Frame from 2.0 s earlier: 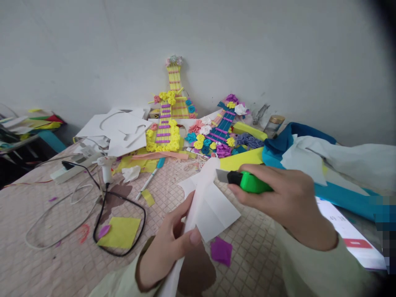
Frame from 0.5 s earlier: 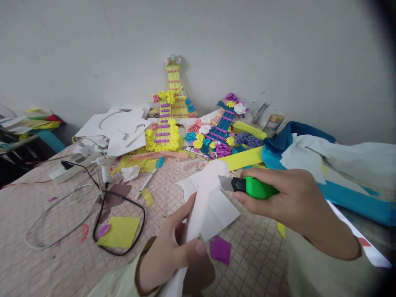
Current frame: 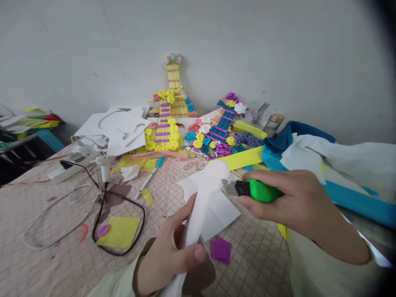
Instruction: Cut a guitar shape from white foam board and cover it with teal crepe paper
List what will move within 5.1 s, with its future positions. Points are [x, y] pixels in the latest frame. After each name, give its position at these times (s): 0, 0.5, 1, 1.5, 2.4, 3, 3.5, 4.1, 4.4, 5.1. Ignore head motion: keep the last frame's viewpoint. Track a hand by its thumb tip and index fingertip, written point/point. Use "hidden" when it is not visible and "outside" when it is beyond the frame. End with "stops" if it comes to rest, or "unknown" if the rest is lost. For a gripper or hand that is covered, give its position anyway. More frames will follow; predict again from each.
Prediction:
white foam board guitar cutout: [192, 233] [192, 234] [189, 249] [176, 262] [189, 271] [203, 281] [198, 292] [199, 287] [199, 290] outside
green utility knife: [261, 191] [271, 189] [300, 186] [362, 266] hidden hidden hidden hidden hidden outside
left hand: [205, 248]/[206, 195] [205, 258]/[206, 197] [212, 280]/[195, 188] [198, 259]/[175, 185] [189, 290]/[207, 227] outside/[219, 218] outside/[220, 225] outside/[221, 226] outside/[225, 233] outside/[227, 241]
right hand: [237, 197]/[252, 195] [245, 194]/[257, 191] [272, 192]/[277, 186] [316, 276]/[309, 233] unknown

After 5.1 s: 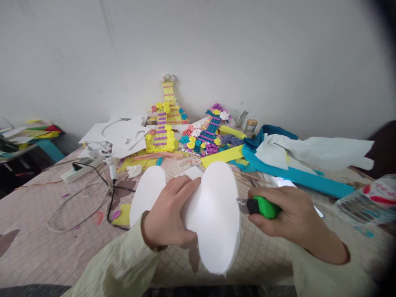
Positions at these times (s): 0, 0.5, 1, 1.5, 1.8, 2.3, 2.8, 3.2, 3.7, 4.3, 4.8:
white foam board guitar cutout: [190, 213] [192, 229] [190, 239] [191, 241] [190, 241] [189, 235] [189, 245] [188, 222] [193, 204] [203, 238] [202, 242]
green utility knife: [265, 207] [269, 221] [275, 220] [267, 229] [261, 230] [258, 232] [255, 226] [246, 199] [249, 182] [244, 163] [241, 166]
left hand: [194, 227]/[204, 182] [203, 251]/[212, 199] [199, 269]/[213, 214] [199, 275]/[214, 217] [196, 284]/[212, 219] [196, 272]/[210, 217] [194, 285]/[213, 228] [196, 239]/[204, 197] [210, 229]/[201, 179] [204, 196]/[206, 190] [213, 190]/[210, 192]
right hand: [246, 218]/[250, 208] [256, 231]/[251, 214] [269, 236]/[256, 218] [264, 251]/[247, 228] [261, 254]/[241, 229] [257, 248]/[240, 227] [258, 249]/[240, 230] [237, 205]/[236, 207] [232, 177]/[231, 174] [231, 169]/[231, 167] [227, 172]/[227, 170]

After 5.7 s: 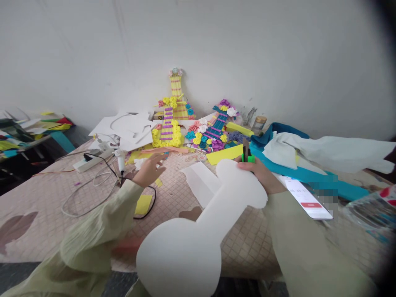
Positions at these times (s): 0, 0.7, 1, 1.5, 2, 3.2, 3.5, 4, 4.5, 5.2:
white foam board guitar cutout: [207, 229] [187, 216] [177, 211] [180, 209] [185, 216] [194, 202] [194, 209] [194, 209] [201, 207] [201, 205]
green utility knife: [248, 158] [255, 169] [239, 163] [226, 170] [227, 171] [238, 173] [230, 174] [239, 181] stops
crumpled white tissue: [139, 163] [139, 163] [139, 163] [139, 163] [139, 163] [139, 163] [139, 163] [139, 163] [167, 178] [211, 201]
left hand: [171, 168]/[171, 163] [208, 177]/[217, 189] [202, 167]/[199, 177] [198, 176]/[193, 167] [203, 184]/[196, 171] [178, 163]/[188, 166] [163, 156]/[180, 158] [156, 177]/[157, 174] [148, 162]/[150, 162] [194, 189]/[194, 180]
right hand: [235, 164]/[236, 163] [242, 152]/[245, 148] [237, 153]/[233, 158] [222, 169]/[222, 173] [223, 171]/[225, 178] [233, 172]/[233, 169] [229, 169]/[230, 170] [216, 181]/[211, 176] [214, 176]/[212, 164] [215, 200]/[209, 200]

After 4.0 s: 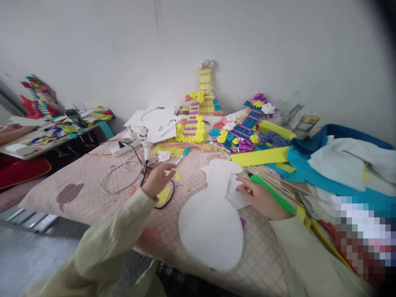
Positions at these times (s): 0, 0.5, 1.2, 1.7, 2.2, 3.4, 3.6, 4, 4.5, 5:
white foam board guitar cutout: [212, 213] [221, 212] [221, 210] [219, 211] [216, 213] stops
crumpled white tissue: [164, 155] [188, 174] [232, 208] [237, 206] [243, 201] [230, 171] [229, 173] [227, 174] stops
left hand: [177, 171]/[178, 168] [170, 155]/[172, 155] [214, 191]/[215, 181] [208, 188]/[211, 177] [207, 180]/[205, 170] [217, 187]/[220, 183] stops
right hand: [241, 187]/[235, 180] [240, 181]/[238, 167] [238, 208]/[231, 206] [244, 211]/[229, 207] [241, 206]/[232, 197] [229, 171]/[227, 168] [229, 171]/[223, 171] [227, 172]/[223, 170] [228, 174]/[223, 172] [227, 174]/[223, 174]

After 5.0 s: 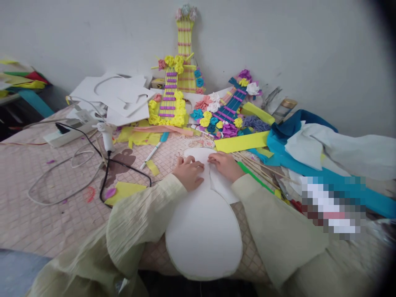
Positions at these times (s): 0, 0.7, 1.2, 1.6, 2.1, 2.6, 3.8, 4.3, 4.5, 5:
crumpled white tissue: [212, 163] [210, 175] [211, 181] [211, 188] [211, 176] [217, 161] [213, 162] [214, 160] [216, 159] [221, 156]
right hand: [212, 163]/[207, 163] [212, 170]/[208, 172] [214, 178]/[208, 180] [215, 185]/[208, 187] [214, 177]/[208, 180] [212, 161]/[207, 160] [213, 159]/[207, 159] [217, 156]/[212, 156] [222, 156]/[217, 157] [221, 153]/[217, 153]

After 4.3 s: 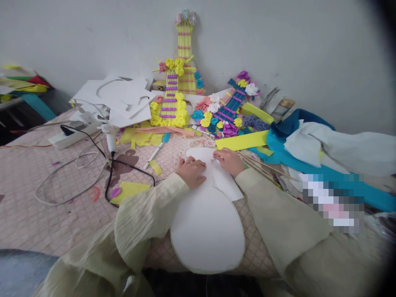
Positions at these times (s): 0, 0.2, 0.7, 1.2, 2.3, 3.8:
white foam board guitar cutout: [206, 209] [206, 209] [206, 209] [205, 212] [208, 227] [208, 226]
crumpled white tissue: [216, 158] [218, 157] [223, 155] [227, 153] [227, 158] [210, 156]
left hand: [205, 178]/[206, 171] [205, 178]/[206, 171] [205, 178]/[206, 171] [205, 180]/[206, 173] [211, 192]/[209, 183] [211, 192]/[209, 183]
right hand: [219, 155]/[214, 155] [224, 154]/[219, 156] [223, 151]/[219, 151] [227, 147]/[224, 145] [225, 156]/[221, 155] [207, 154]/[203, 153]

